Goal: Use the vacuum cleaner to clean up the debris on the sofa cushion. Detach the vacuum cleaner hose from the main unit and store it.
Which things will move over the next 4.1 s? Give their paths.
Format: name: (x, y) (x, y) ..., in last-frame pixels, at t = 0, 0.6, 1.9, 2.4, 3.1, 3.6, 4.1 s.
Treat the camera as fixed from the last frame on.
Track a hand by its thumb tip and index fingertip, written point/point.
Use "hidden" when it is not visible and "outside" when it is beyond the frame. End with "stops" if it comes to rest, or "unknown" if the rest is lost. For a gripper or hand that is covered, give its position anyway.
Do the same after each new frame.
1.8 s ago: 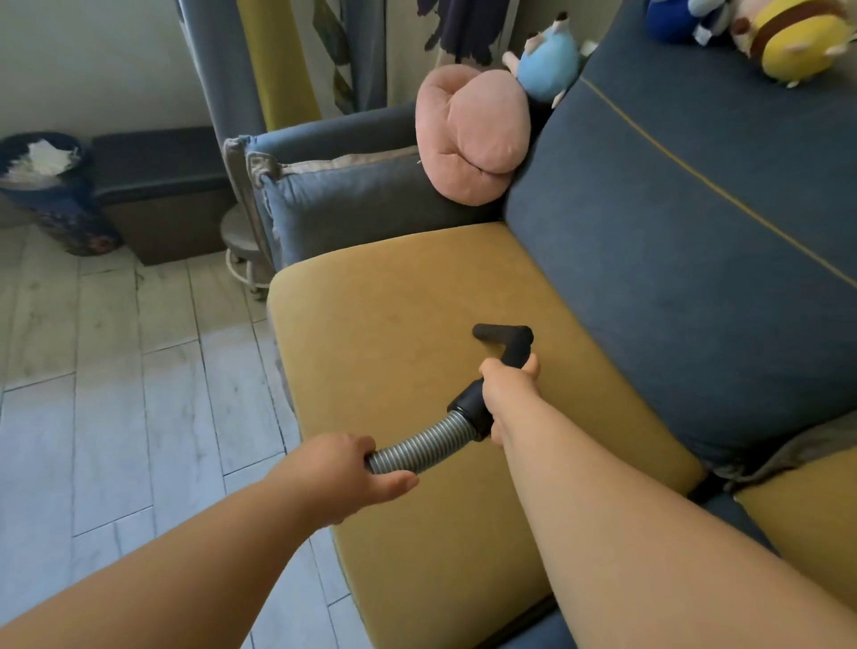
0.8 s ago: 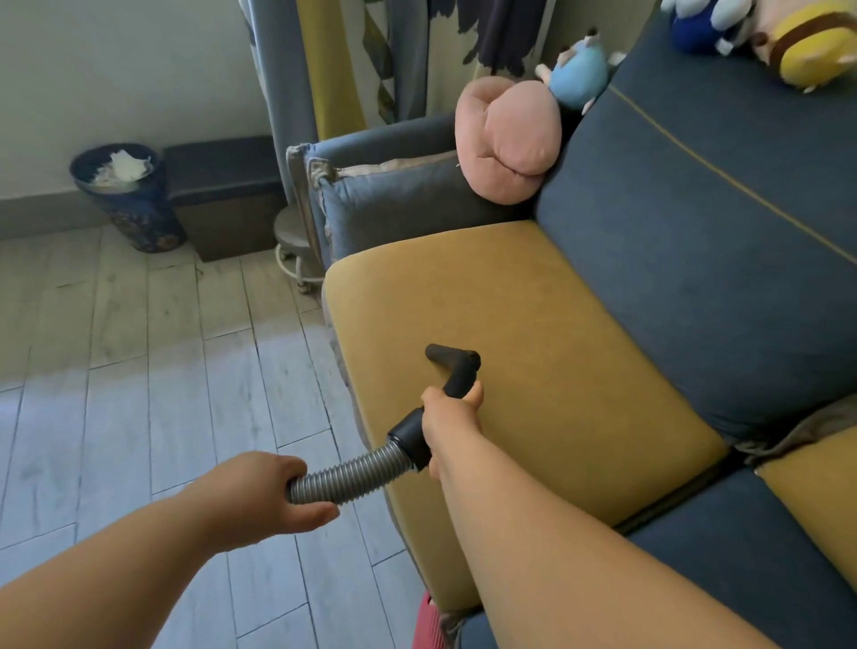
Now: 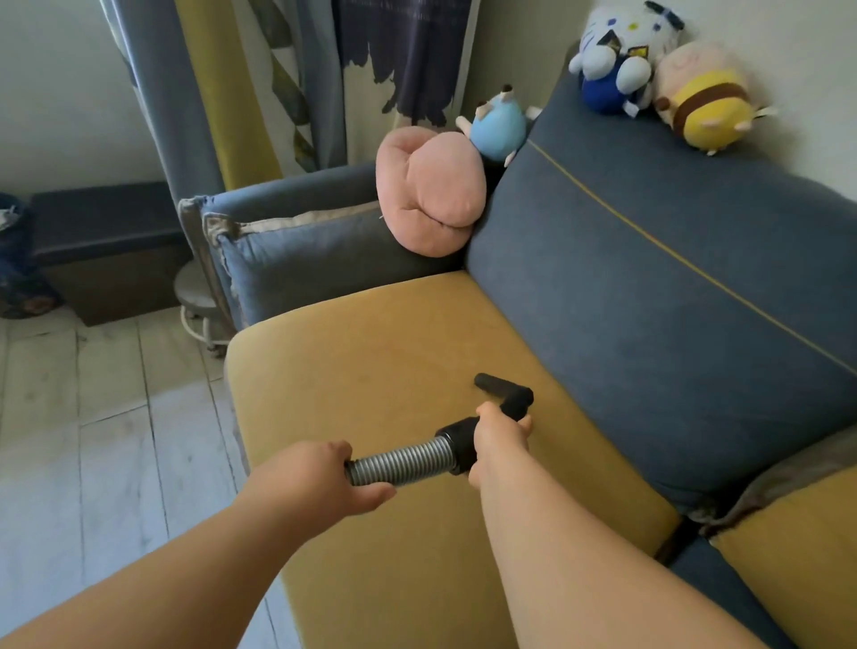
grey ribbed vacuum hose with black nozzle handle: (458, 446) (455, 355) (454, 401) (367, 495) outside outside outside
left hand: (390, 489)/(338, 484) (423, 400)/(387, 415) (407, 450)/(369, 460) (281, 606)/(229, 603) outside outside unknown
right hand: (478, 417)/(525, 414) (465, 334)/(503, 327) (468, 372)/(507, 363) (383, 449)/(431, 426) (564, 618)/(605, 588) outside/(594, 646) outside

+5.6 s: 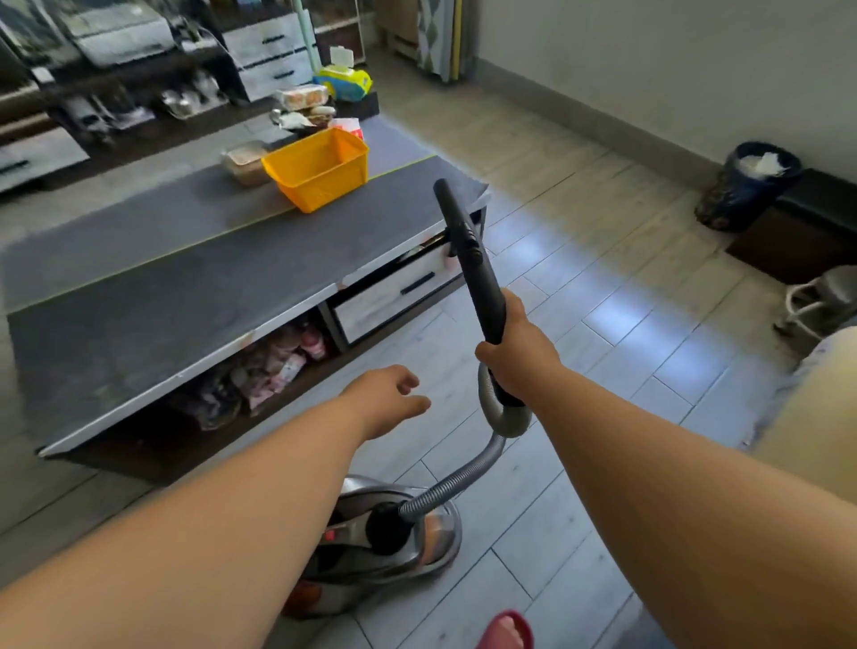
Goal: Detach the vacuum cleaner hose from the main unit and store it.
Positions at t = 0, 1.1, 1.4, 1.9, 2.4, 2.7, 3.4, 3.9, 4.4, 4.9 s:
grey ribbed vacuum hose with black nozzle handle: (503, 381) (375, 481) (381, 475) (390, 476) (395, 478) (395, 485) (404, 475) (401, 424) (390, 433) (392, 529)
grey canister vacuum cleaner with orange buttons: (368, 542) (368, 542) (368, 542) (368, 542) (368, 542) (368, 542) (360, 525) (359, 472) stops
left hand: (428, 400)/(415, 382) (305, 514)/(305, 488) (324, 508)/(315, 488) (328, 504)/(318, 489) (324, 505)/(316, 489) (314, 541)/(327, 510) (311, 517)/(325, 494) (324, 454)/(329, 439) (300, 439)/(304, 426) (308, 510)/(309, 504)
right hand: (481, 348)/(498, 290) (342, 477)/(331, 449) (350, 470)/(341, 447) (361, 471)/(350, 450) (366, 475)/(356, 458) (368, 482)/(359, 473) (373, 476)/(367, 468) (372, 423)/(367, 417) (355, 449)/(346, 433) (339, 534)/(303, 504)

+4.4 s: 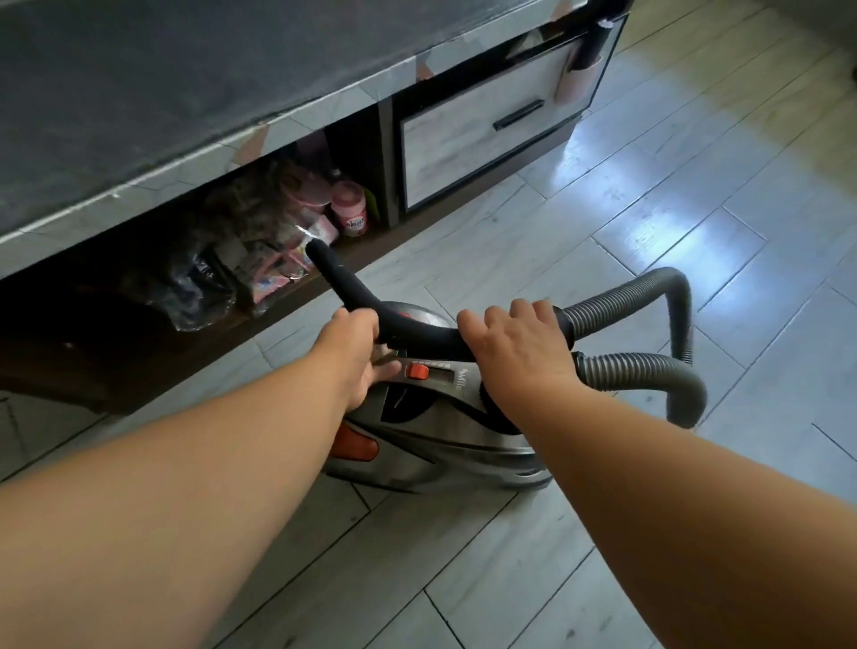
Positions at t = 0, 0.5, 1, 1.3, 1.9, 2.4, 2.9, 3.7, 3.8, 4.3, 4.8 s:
grey ribbed vacuum hose with black nozzle handle: (562, 325) (619, 514) (664, 617) (605, 594) (608, 633) (521, 642) (411, 503) (380, 479) (366, 472) (237, 535) (165, 559)
grey canister vacuum cleaner with orange buttons: (431, 408) (431, 408) (431, 408) (431, 408) (431, 408) (431, 408) (445, 387) (425, 381) (398, 380) (246, 410) (166, 437)
left hand: (374, 334)/(371, 315) (410, 467)/(401, 453) (440, 515)/(433, 498) (419, 474)/(404, 436) (406, 457)/(390, 407) (379, 439)/(371, 393) (366, 384)/(371, 340) (341, 368)/(357, 346) (317, 370)/(334, 351) (142, 440)/(160, 397) (65, 499)/(76, 453)
right hand: (492, 353)/(473, 322) (507, 522)/(425, 461) (543, 603)/(471, 523) (507, 584)/(449, 491) (432, 582)/(419, 485) (428, 414)/(422, 376) (412, 389)/(413, 353) (368, 382)/(368, 355) (346, 386)/(344, 361) (173, 434)/(168, 406) (86, 476)/(79, 453)

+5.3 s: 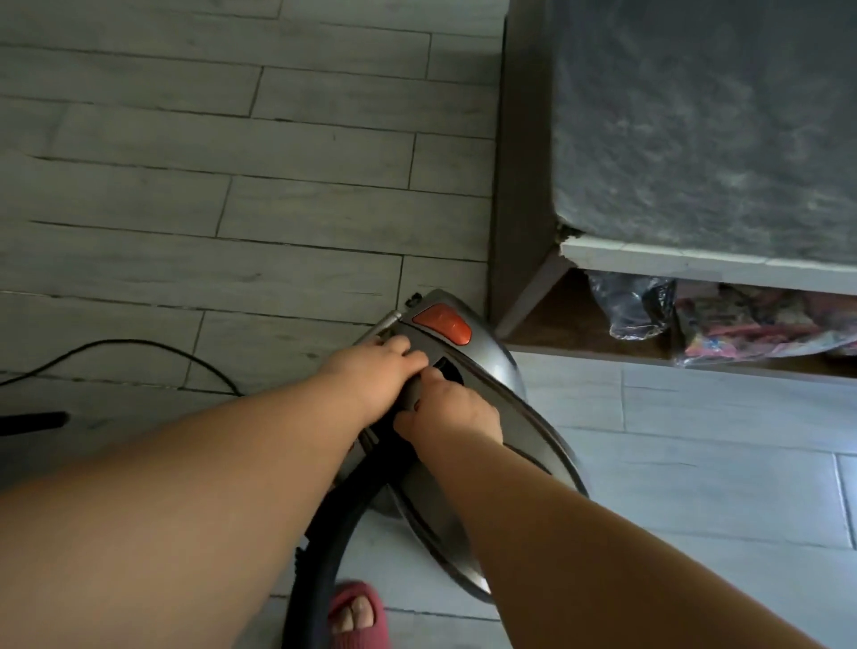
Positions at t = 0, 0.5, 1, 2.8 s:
grey ribbed vacuum hose with black nozzle handle: (319, 562) (220, 432) (120, 302) (172, 81)
grey canister vacuum cleaner with orange buttons: (455, 442) (384, 368) (373, 269) (373, 87)
left hand: (384, 385)/(417, 360) (348, 287)/(363, 244) (367, 250)/(351, 204) (353, 72)/(353, 74)
right hand: (401, 413)/(420, 392) (358, 290)/(391, 288) (359, 199)/(384, 203) (366, 46)/(397, 28)

